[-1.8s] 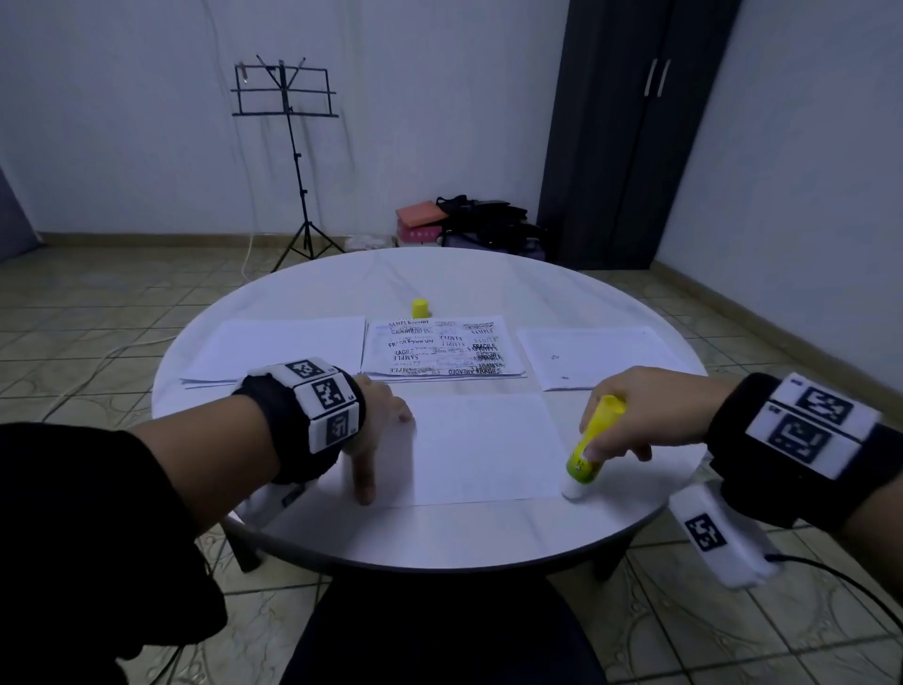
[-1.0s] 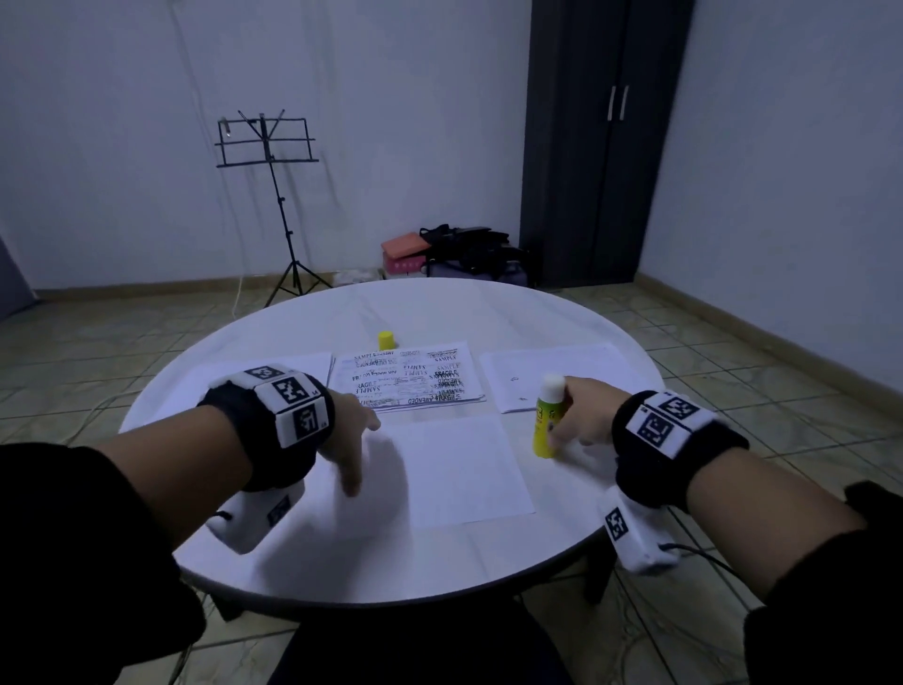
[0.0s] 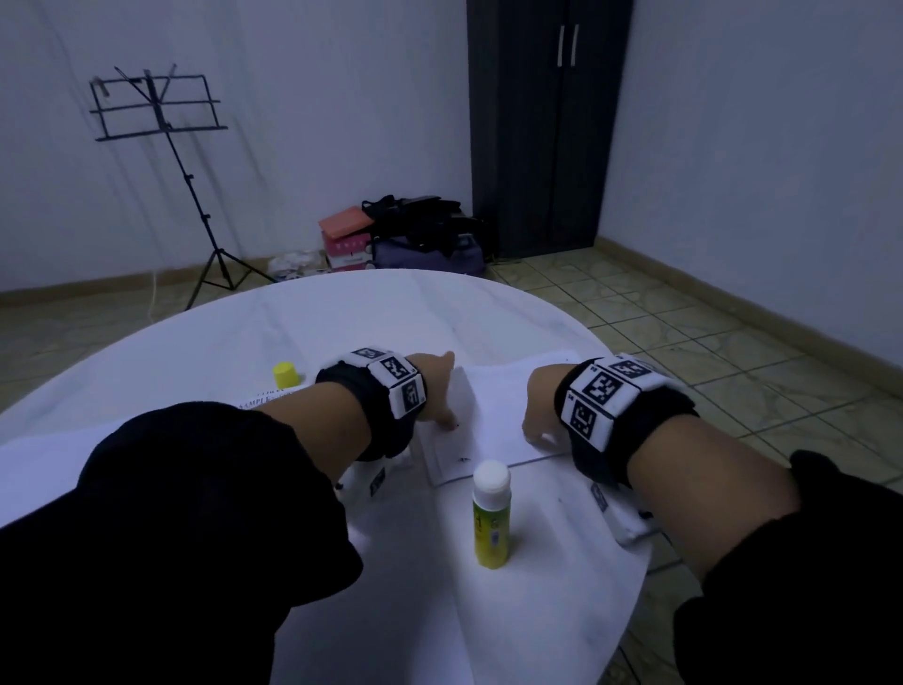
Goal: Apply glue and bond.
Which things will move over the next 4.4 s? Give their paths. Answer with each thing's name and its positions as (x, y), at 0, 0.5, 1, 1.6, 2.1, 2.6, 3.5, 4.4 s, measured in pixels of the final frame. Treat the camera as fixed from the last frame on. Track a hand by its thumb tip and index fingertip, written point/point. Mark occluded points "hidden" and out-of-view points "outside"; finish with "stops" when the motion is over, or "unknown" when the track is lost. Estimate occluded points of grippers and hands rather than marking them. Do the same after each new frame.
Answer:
white paper sheet with small marks: (504, 410) (506, 410) (505, 394) (397, 411) (268, 556) (227, 610) (274, 647) (277, 655)
left hand: (458, 421)/(442, 360) (439, 423)/(451, 392) (449, 420)/(453, 412) (321, 418)/(322, 410) (147, 564)/(149, 545) outside/(131, 633) outside outside
right hand: (528, 433)/(559, 423) (540, 445)/(557, 443) (519, 429)/(533, 399) (559, 452)/(579, 422) (348, 635)/(340, 652) (378, 621)/(378, 605) (425, 654)/(453, 649) (422, 662)/(457, 663)

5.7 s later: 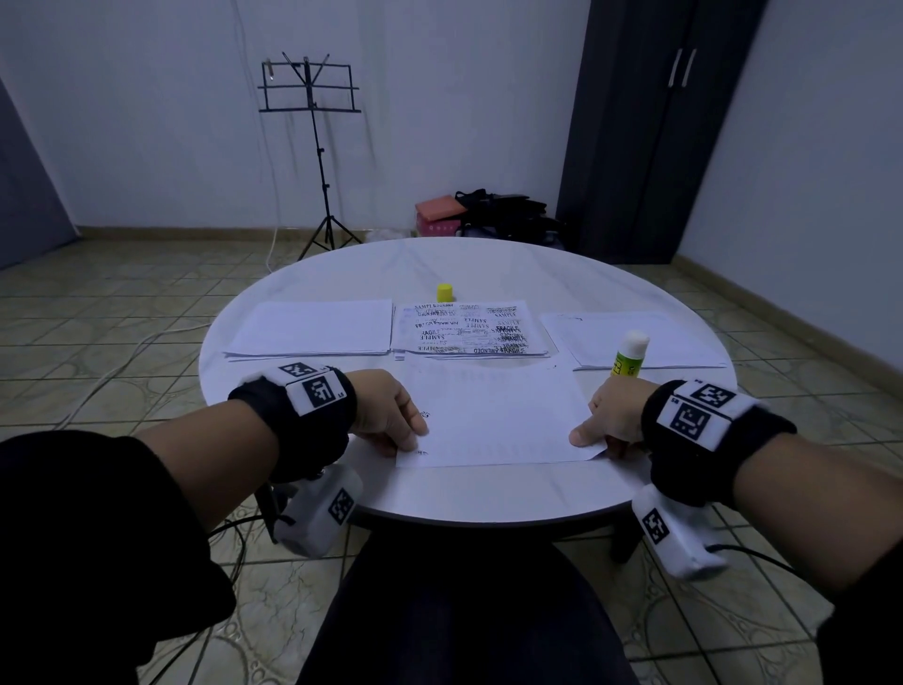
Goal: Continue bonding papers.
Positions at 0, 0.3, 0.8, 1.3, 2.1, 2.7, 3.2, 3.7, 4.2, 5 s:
white paper sheet with small marks: (492, 414) (493, 414) (497, 418) (468, 427) (468, 427) (468, 427) (468, 427) (468, 427) (469, 381) (461, 318)
left hand: (407, 449)/(417, 435) (409, 449)/(419, 435) (414, 443)/(419, 428) (562, 442)/(546, 394) (390, 470)/(406, 393) (369, 473)/(389, 390) (371, 474)/(390, 361) (385, 454)/(404, 338) (390, 398)/(406, 347) (431, 365)/(411, 334)
right hand: (577, 442)/(604, 436) (578, 444)/(606, 435) (587, 443)/(592, 415) (587, 454)/(585, 431) (547, 450)/(530, 427) (494, 461)/(487, 384) (572, 481)/(526, 390) (573, 486)/(531, 393) (533, 401)/(547, 405) (499, 349)/(523, 328)

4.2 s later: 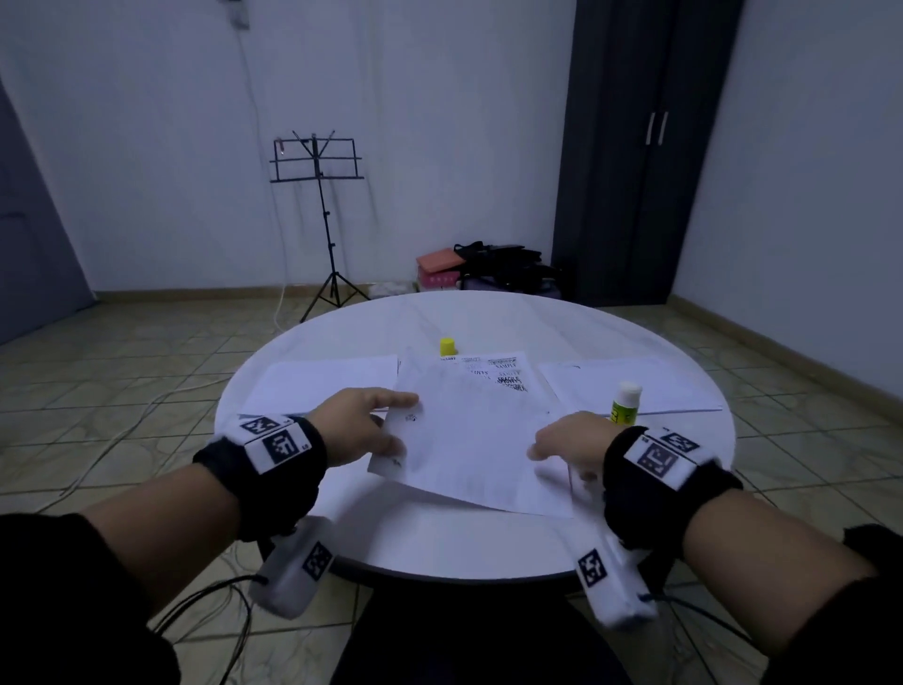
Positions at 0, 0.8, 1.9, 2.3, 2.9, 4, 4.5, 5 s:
white paper sheet with small marks: (473, 435) (464, 374) stops
blank white paper sheet: (322, 383) (322, 383) (322, 383) (322, 383) (322, 385) (330, 376) (370, 371) (489, 460)
left hand: (398, 454)/(412, 404) (436, 419)/(416, 388) (286, 400)/(286, 369) (288, 404)/(281, 348) (284, 387)/(265, 397) (284, 389)/(279, 390) (320, 385)/(307, 377) (413, 492)/(423, 452)
right hand: (536, 452)/(549, 456) (501, 401)/(523, 378) (366, 396)/(370, 396) (367, 396)/(368, 387) (354, 408)/(372, 405) (381, 375)/(384, 372) (425, 394)/(431, 381) (564, 485)/(584, 493)

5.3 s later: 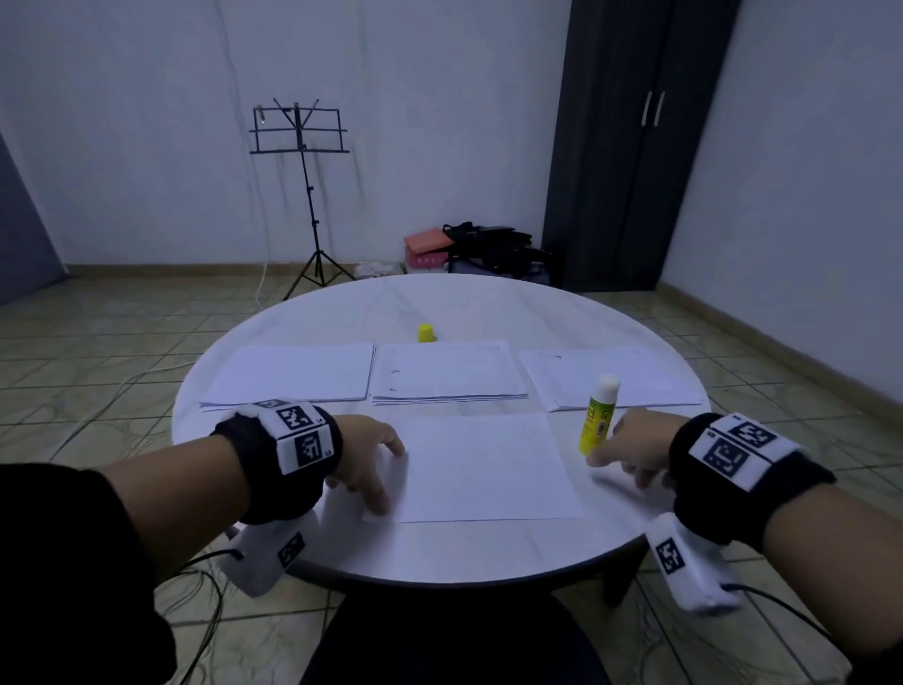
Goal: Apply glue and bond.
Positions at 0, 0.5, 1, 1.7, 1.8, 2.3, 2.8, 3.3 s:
yellow glue stick: (598, 415) (511, 376) (391, 391) (505, 385) (452, 393) (392, 455) (545, 458) (539, 404)
left hand: (387, 513)/(399, 452) (395, 511)/(400, 454) (387, 516)/(397, 457) (377, 512)/(386, 440) (374, 513)/(383, 422) (375, 519)/(391, 434) (374, 518)/(405, 437) (371, 524)/(431, 438)
right hand: (588, 461)/(616, 452) (502, 389)/(522, 381) (372, 381)/(395, 380) (489, 381)/(504, 379) (440, 384)/(459, 387) (375, 447)/(405, 446) (530, 455)/(542, 446) (519, 395)/(546, 395)

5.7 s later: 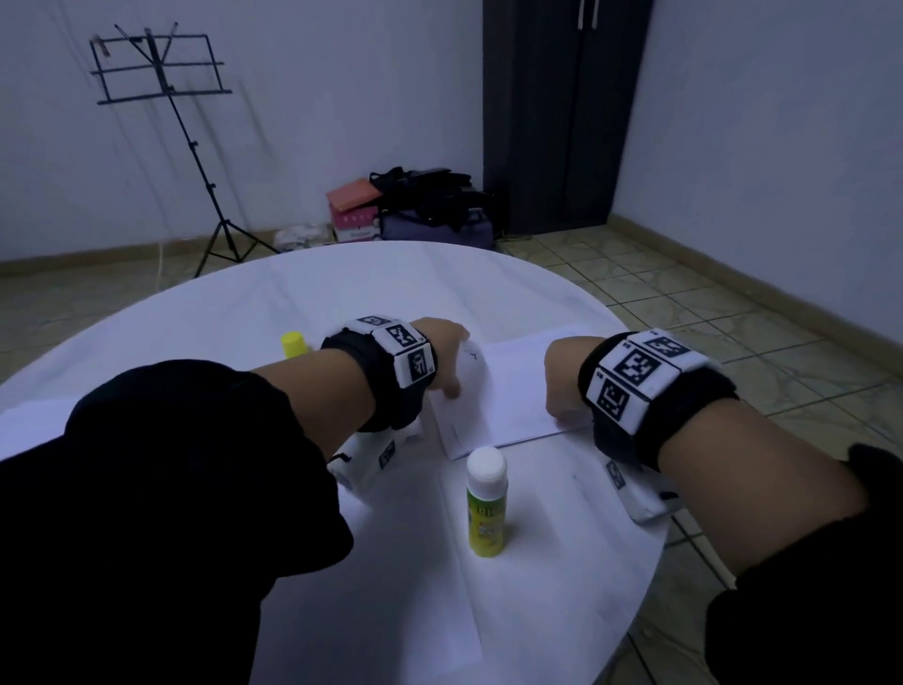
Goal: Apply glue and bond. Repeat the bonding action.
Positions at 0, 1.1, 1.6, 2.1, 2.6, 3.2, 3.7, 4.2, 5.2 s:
white paper sheet with corner scribble: (515, 388) (500, 364) (295, 415) outside outside outside outside outside outside
left hand: (462, 389)/(456, 342) (432, 373)/(446, 351) (226, 454)/(248, 392) outside/(91, 575) outside/(173, 641) (168, 681)/(180, 662) outside/(162, 679) outside/(190, 672) outside/(186, 669)
right hand: (551, 430)/(577, 403) (562, 411)/(573, 380) (539, 556)/(576, 573) (325, 607)/(381, 613) (412, 663)/(444, 659) (438, 662)/(462, 665) (433, 661)/(458, 676) (440, 655)/(466, 647) (449, 634)/(478, 640)

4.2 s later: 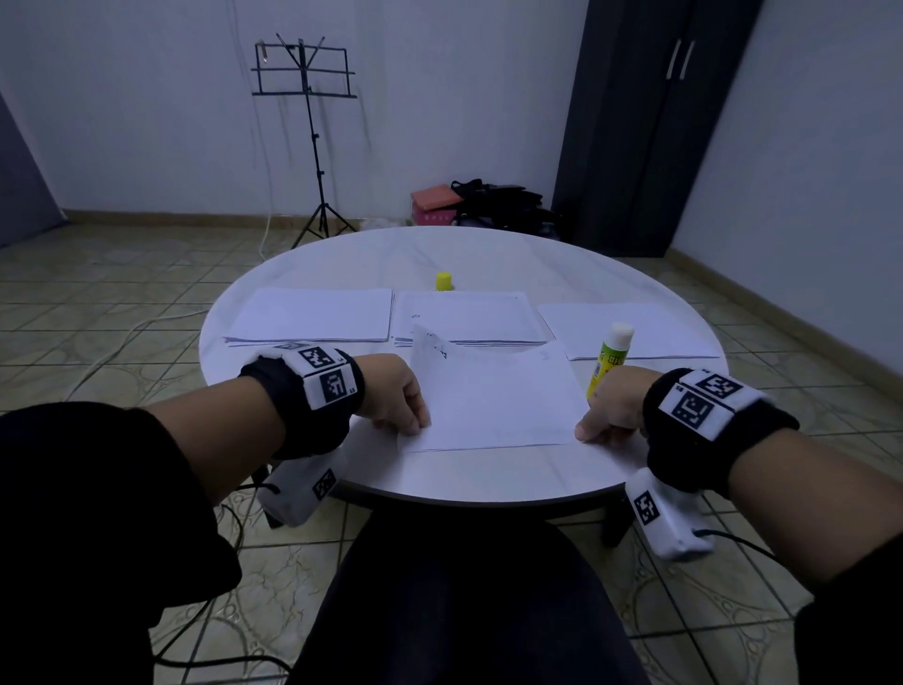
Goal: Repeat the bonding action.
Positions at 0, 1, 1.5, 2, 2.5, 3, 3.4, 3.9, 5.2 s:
white paper sheet with corner scribble: (494, 397) (500, 395) (468, 400) stops
left hand: (417, 426)/(427, 424) (412, 438)/(423, 424) (396, 442)/(411, 398) (543, 442)/(543, 379) (403, 447)/(413, 374) (393, 447)/(398, 368) (365, 456)/(379, 386) (366, 449)/(383, 374) (363, 415)/(393, 386)
right hand: (577, 439)/(598, 429) (580, 433)/(607, 423) (596, 433)/(585, 408) (580, 429)/(576, 423) (586, 430)/(592, 419) (517, 417)/(521, 411) (416, 439)/(405, 385) (560, 459)/(517, 390) (554, 452)/(527, 399)

